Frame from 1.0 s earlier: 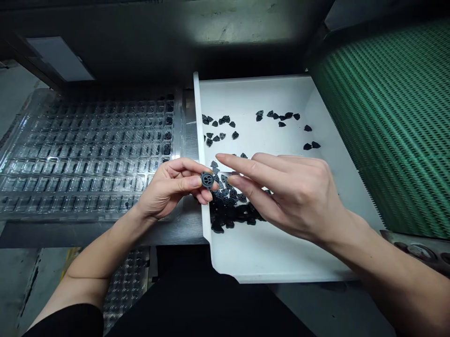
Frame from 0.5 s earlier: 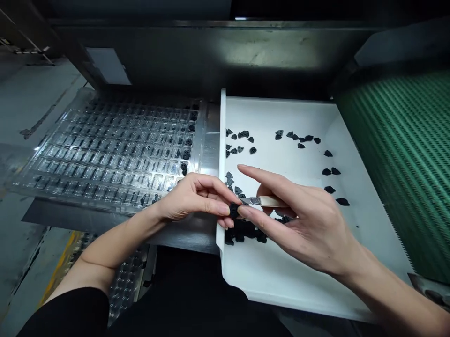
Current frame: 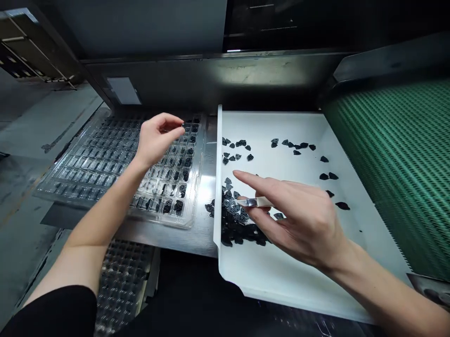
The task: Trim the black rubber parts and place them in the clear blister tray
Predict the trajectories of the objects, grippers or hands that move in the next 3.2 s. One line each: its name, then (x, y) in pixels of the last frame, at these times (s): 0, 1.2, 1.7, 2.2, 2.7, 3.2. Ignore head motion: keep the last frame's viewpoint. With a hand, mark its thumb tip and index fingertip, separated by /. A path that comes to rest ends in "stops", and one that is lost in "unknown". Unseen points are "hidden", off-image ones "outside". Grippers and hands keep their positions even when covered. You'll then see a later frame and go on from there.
small metal trimming knife: (256, 202) (227, 207) (231, 236) hidden outside outside
left hand: (185, 132)/(183, 125) (181, 101)/(182, 93) (274, 108)/(277, 97) (279, 216)/(307, 223) (275, 225)/(276, 227) (273, 221)/(279, 226)
right hand: (256, 195)/(239, 177) (243, 206)/(224, 194) (257, 219)/(223, 206) unknown

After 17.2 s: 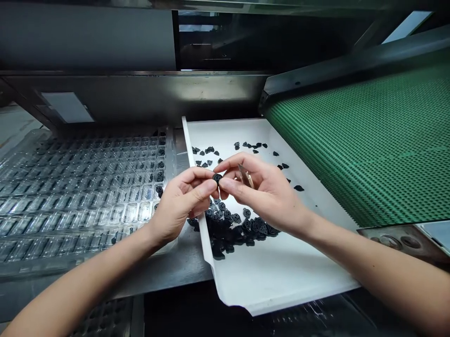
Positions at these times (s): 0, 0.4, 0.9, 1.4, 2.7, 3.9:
small metal trimming knife: (245, 176) (254, 187) (251, 174) (227, 167) (224, 178) (227, 177)
black rubber part: (217, 179) (219, 185) (220, 187) (215, 182) (209, 177) (210, 180)
left hand: (220, 180)/(217, 179) (220, 180)/(223, 186) (223, 189)/(223, 185) (216, 181)/(224, 173) (209, 176)/(213, 167) (210, 181)/(213, 172)
right hand: (219, 181)/(217, 173) (221, 188)/(213, 184) (215, 184)/(216, 186) (229, 168)/(216, 157) (221, 181)/(213, 164) (225, 179)/(213, 170)

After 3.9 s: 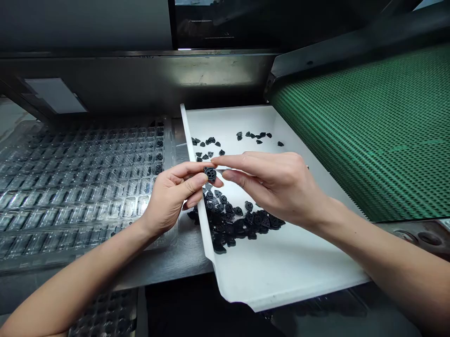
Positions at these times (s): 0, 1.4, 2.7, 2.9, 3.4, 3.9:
small metal trimming knife: (229, 170) (246, 166) (230, 188) (227, 189) (226, 193) (223, 195)
black rubber part: (210, 174) (199, 181) hidden hidden (143, 190) (145, 191)
left hand: (211, 175)/(213, 165) (203, 171)/(213, 174) (135, 181)/(141, 182) (140, 179)/(146, 180) (142, 179)/(143, 185) (145, 179)/(143, 183)
right hand: (227, 172)/(214, 163) (230, 166)/(219, 148) (220, 190)/(210, 184) (220, 191)/(210, 187) (219, 192)/(208, 190) (221, 194)/(210, 194)

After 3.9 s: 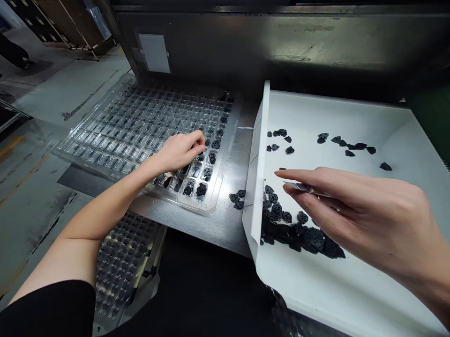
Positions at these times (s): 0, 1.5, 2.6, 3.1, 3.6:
small metal trimming knife: (304, 187) (321, 190) (312, 171) (300, 178) (299, 178)
black rubber part: hidden (287, 182) (277, 166) (277, 170) (277, 173)
left hand: (205, 147)/(201, 149) (324, 135)/(329, 129) (277, 163)/(288, 160) (278, 167)/(285, 162) (279, 169)/(283, 165)
right hand: (299, 185)/(286, 180) (304, 181)/(287, 170) (314, 176)/(304, 151) (294, 180)/(288, 157) (296, 182)/(287, 160)

